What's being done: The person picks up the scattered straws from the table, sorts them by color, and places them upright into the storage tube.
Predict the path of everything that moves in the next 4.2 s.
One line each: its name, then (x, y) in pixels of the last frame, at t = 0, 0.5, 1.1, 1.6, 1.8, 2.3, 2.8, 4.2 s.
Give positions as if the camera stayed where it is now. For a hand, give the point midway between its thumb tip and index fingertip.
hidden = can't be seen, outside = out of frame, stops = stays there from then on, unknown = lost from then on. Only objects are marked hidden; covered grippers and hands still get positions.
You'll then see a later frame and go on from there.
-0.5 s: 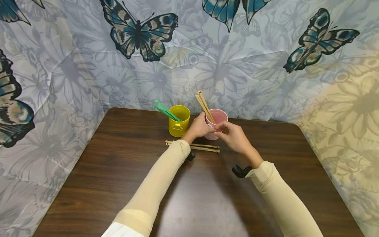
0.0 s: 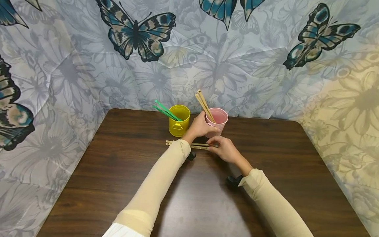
tan paper-wrapped straw: (194, 147) (193, 149) (194, 152) (197, 154) (203, 154) (223, 152) (225, 129) (201, 106)
right hand: (212, 147) (209, 150) (209, 152) (213, 154) (220, 154) (241, 155) (242, 139) (213, 116)

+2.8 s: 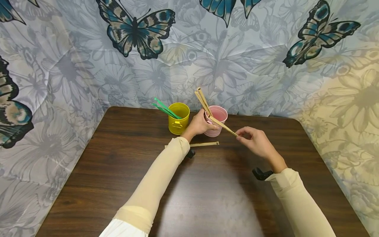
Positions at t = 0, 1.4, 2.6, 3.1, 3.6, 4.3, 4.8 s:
tan paper-wrapped straw: (224, 127) (200, 104) (208, 116) stops
tan paper-wrapped straw: (192, 145) (192, 145) (192, 145) (192, 145) (192, 146) (202, 150) (221, 143)
right hand: (242, 137) (213, 114) (215, 134) (204, 144) (200, 146) (219, 149) (236, 146)

